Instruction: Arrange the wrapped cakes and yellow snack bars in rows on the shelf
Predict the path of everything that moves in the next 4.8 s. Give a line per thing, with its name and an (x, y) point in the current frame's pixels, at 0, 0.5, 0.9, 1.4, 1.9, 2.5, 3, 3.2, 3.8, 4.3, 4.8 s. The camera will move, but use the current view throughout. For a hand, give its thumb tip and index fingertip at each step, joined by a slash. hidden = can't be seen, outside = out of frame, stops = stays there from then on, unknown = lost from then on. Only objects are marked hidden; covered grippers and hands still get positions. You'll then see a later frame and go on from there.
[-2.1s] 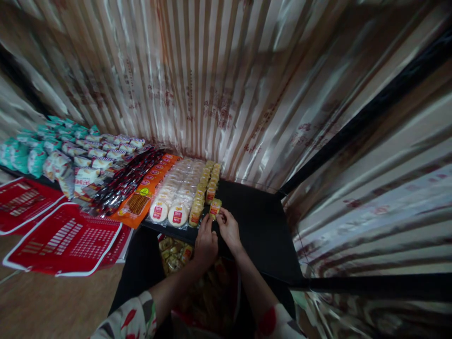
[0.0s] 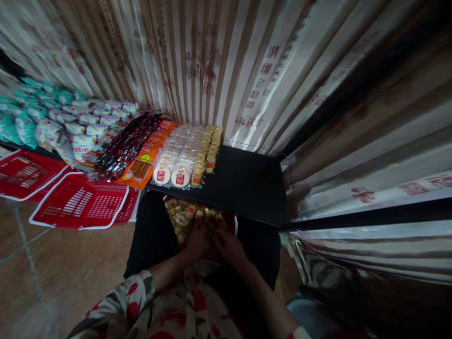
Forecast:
yellow wrapped snack bar: hidden (214, 230) (214, 220) (217, 202) (216, 177) (211, 169) stops
left hand: (208, 235)/(212, 227) (210, 232)/(213, 230) (208, 217)/(207, 215) (214, 211)/(214, 208) (209, 200)/(213, 194) (211, 191)/(214, 178) (210, 191)/(212, 177) (210, 190)/(214, 178) (209, 209)/(217, 209) (208, 232)/(214, 230) (219, 228)/(218, 224)

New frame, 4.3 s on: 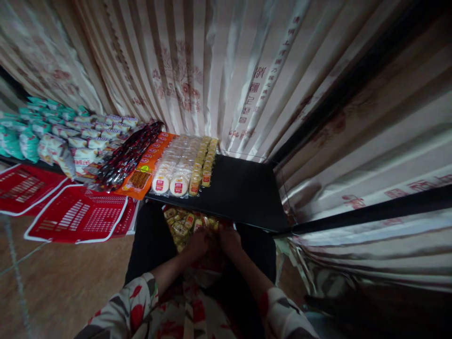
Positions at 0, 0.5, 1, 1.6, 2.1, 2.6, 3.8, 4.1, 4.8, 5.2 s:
yellow wrapped snack bar: hidden (214, 232) (213, 211) (215, 190) (207, 184) stops
left hand: (207, 240)/(213, 238) (217, 235)/(216, 231) (211, 214)/(206, 211) (204, 208)/(206, 200) (202, 204)/(208, 193) (203, 200)/(207, 190) (213, 249)/(212, 244) unknown
right hand: (224, 235)/(220, 228) (224, 237)/(215, 231) (220, 212)/(226, 200) (215, 193)/(219, 186) (209, 187)/(210, 178) (209, 188)/(210, 178) (218, 243)/(212, 232) (218, 244)/(212, 236) (221, 231)/(223, 233) (216, 230)/(218, 220)

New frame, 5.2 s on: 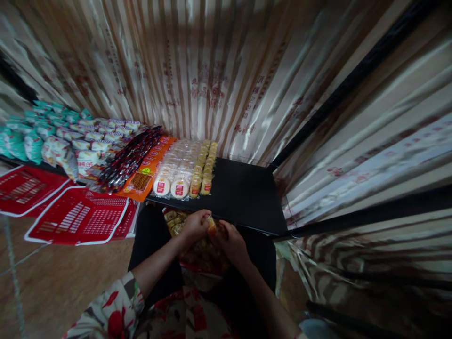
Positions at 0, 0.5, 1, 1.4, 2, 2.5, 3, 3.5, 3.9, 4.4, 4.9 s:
yellow wrapped snack bar: (210, 224) (212, 209) (208, 193) (206, 189) (206, 186) (206, 185) (204, 192) stops
yellow wrapped snack bar: hidden hidden hidden hidden hidden hidden hidden hidden (211, 236) (214, 233) (215, 220)
left hand: (207, 222)/(211, 213) (207, 206)/(210, 197) (200, 206)/(207, 197) (203, 207)/(208, 196) (203, 207)/(208, 194) (203, 209)/(207, 196) (203, 231)/(207, 229) (199, 246)/(201, 236) (203, 247)/(204, 236) (208, 239)/(211, 233) (212, 222)/(212, 221)
right hand: (217, 233)/(218, 223) (214, 209)/(213, 204) (209, 192)/(210, 189) (209, 192)/(213, 183) (208, 192)/(210, 183) (208, 192)/(211, 183) (210, 226)/(206, 226) (209, 244)/(204, 237) (214, 238)/(213, 238) (222, 227)/(221, 225) (225, 221)/(226, 216)

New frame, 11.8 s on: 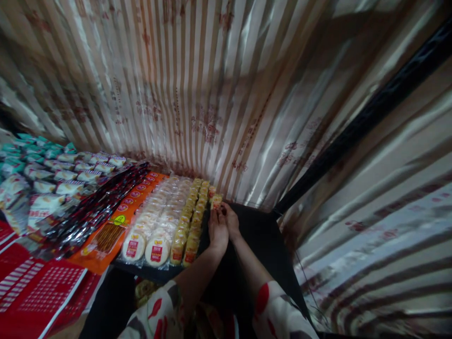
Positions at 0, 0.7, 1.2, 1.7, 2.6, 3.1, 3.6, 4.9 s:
right hand: (219, 209)/(218, 205) (215, 204)/(214, 197) (215, 205)/(215, 197) (219, 232)/(216, 221) (183, 301)/(180, 294) (178, 287)/(176, 283) (183, 309)/(177, 294) (191, 336)/(190, 327)

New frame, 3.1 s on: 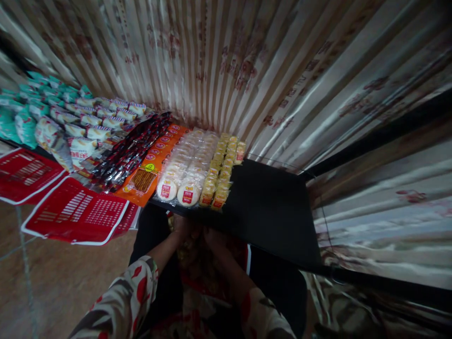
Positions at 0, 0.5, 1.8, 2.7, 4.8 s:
yellow wrapped snack bar: hidden hidden (212, 255) (246, 231) (239, 161)
left hand: (193, 215)/(192, 210) (199, 233)/(202, 227) (207, 254)/(207, 253) (237, 228)/(237, 218) unknown
right hand: (205, 225)/(203, 222) (208, 239)/(203, 229) (221, 255)/(219, 250) (250, 238)/(248, 233) (243, 170)/(244, 161)

